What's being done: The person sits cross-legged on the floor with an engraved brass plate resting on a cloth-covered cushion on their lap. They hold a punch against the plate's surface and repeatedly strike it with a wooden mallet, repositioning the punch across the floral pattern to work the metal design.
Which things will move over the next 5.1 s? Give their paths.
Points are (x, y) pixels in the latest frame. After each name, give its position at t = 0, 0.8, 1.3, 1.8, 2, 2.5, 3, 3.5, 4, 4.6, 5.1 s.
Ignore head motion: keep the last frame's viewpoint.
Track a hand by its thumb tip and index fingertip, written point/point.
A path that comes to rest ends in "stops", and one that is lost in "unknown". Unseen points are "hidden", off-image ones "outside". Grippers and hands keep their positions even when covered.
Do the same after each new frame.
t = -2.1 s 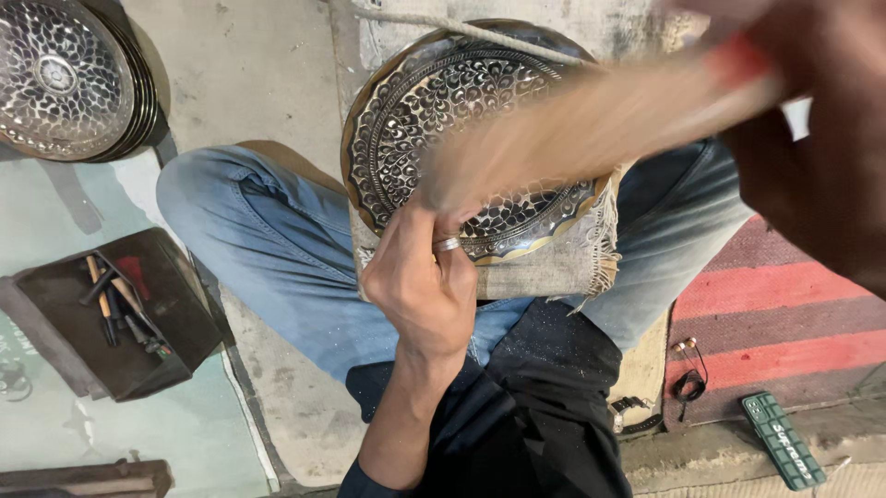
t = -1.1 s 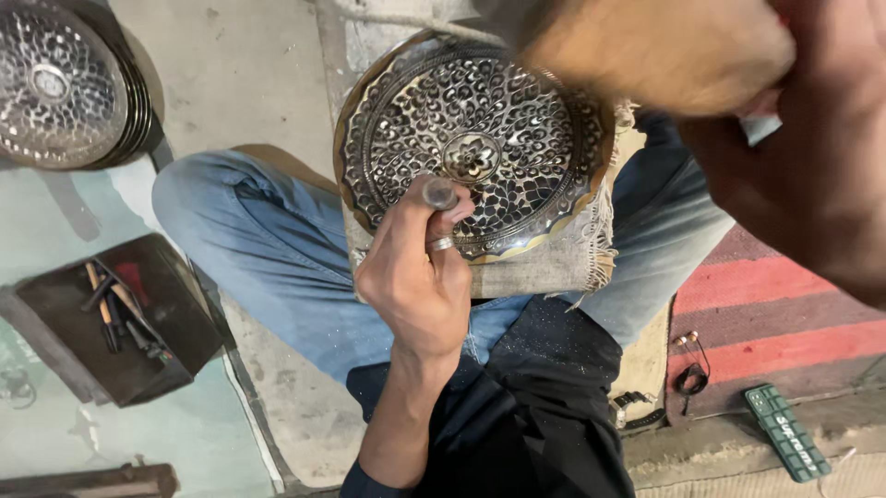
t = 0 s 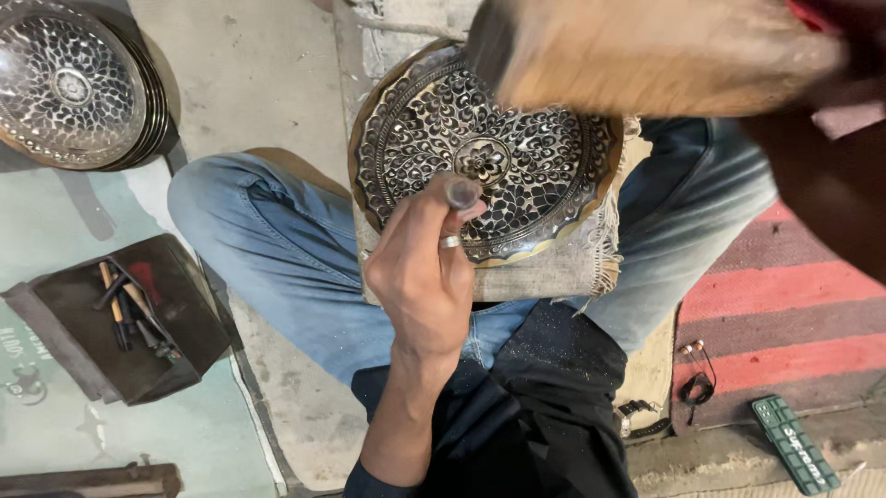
wooden mallet with red tape: (678, 55) (594, 136) (826, 57) (602, 111) (570, 137) (565, 104) (569, 155) (562, 159) (771, 64) (803, 82) (648, 134)
steel punch: (462, 195) (449, 198) (442, 214) (440, 215) (442, 219) (439, 214) (440, 212) (441, 210) (441, 209) (460, 194) (470, 198)
left hand: (442, 225)/(461, 183) (446, 204)/(448, 183) (453, 216)/(447, 200) (442, 231)/(442, 199) (447, 244)/(447, 203) (449, 236)/(448, 206) (448, 239)/(454, 204) (445, 237)/(448, 202) (445, 223)/(442, 191) (461, 211)/(465, 184) (450, 229)/(466, 180)
right hand: (719, 97)/(727, 63) (724, 121)/(701, 82) (742, 140)/(758, 75) (707, 117)/(678, 52) (706, 114)/(650, 63) (678, 112)/(639, 68) (699, 114)/(636, 67) (704, 122)/(638, 61) (713, 129)/(691, 71) (720, 152)/(736, 71) (726, 137)/(735, 54)

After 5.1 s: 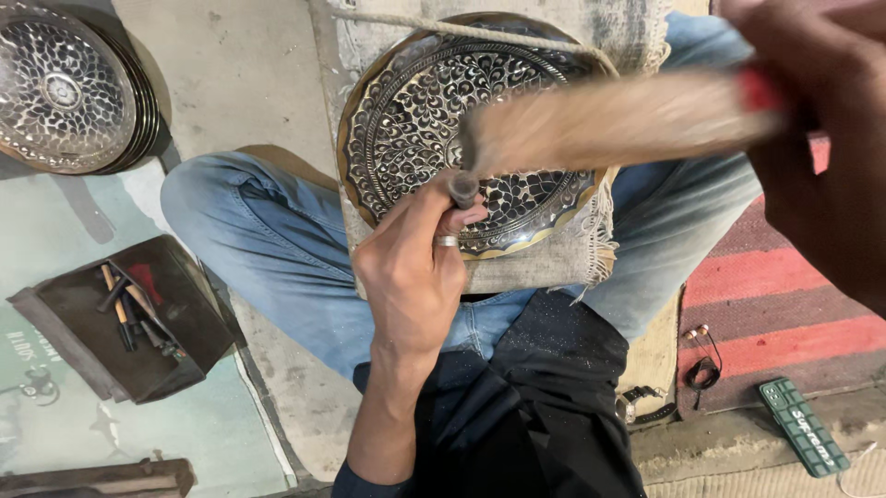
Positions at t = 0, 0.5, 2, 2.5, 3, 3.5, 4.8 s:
wooden mallet with red tape: (644, 118) (654, 96) (596, 137) (649, 120) (854, 61) (584, 109) (555, 156)
steel punch: (464, 190) (467, 189) (463, 194) (471, 187) (424, 200) (436, 208) (450, 217)
left hand: (445, 221)/(459, 171) (445, 224)/(459, 178) (458, 204)/(466, 178) (444, 223)/(463, 172) (461, 206)/(434, 191) (443, 230)/(436, 194) (453, 229)/(448, 205)
right hand: (725, 117)/(731, 30) (696, 107)/(672, 71) (727, 130)/(692, 101) (683, 122)/(679, 82) (756, 138)/(793, 93) (685, 82)/(675, 7) (690, 138)/(650, 79)

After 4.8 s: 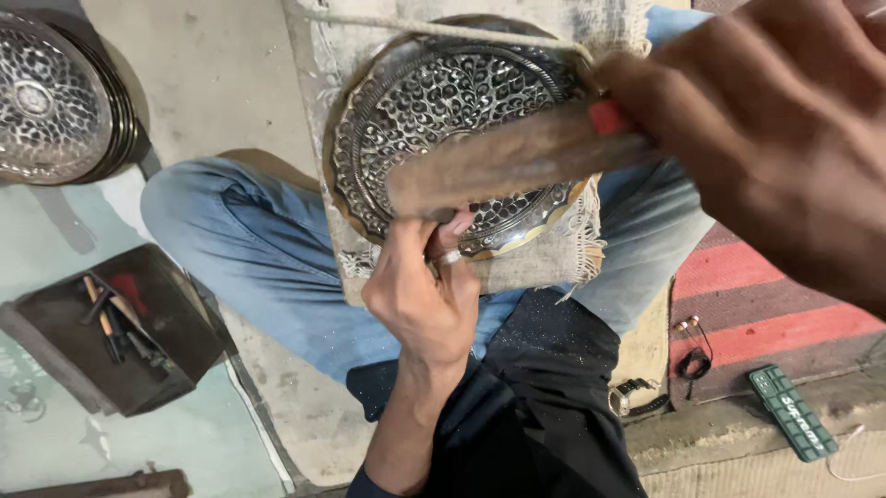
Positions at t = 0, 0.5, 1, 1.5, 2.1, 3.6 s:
wooden mallet with red tape: (540, 152) (555, 93) (607, 26) outside (776, 233) (805, 198)
steel punch: (438, 216) (434, 206) (426, 208) (408, 219) (532, 201) (536, 205)
left hand: (441, 228)/(435, 204) (442, 237)/(438, 205) (428, 228)/(427, 194) (442, 218)/(416, 201) (461, 204)/(540, 192) (494, 204)/(540, 185)
right hand: (673, 131)/(631, 73) (669, 97)/(620, 47) (653, 100)/(679, 24) (698, 114)/outside (681, 228)/(722, 207) (669, 194)/(699, 212)

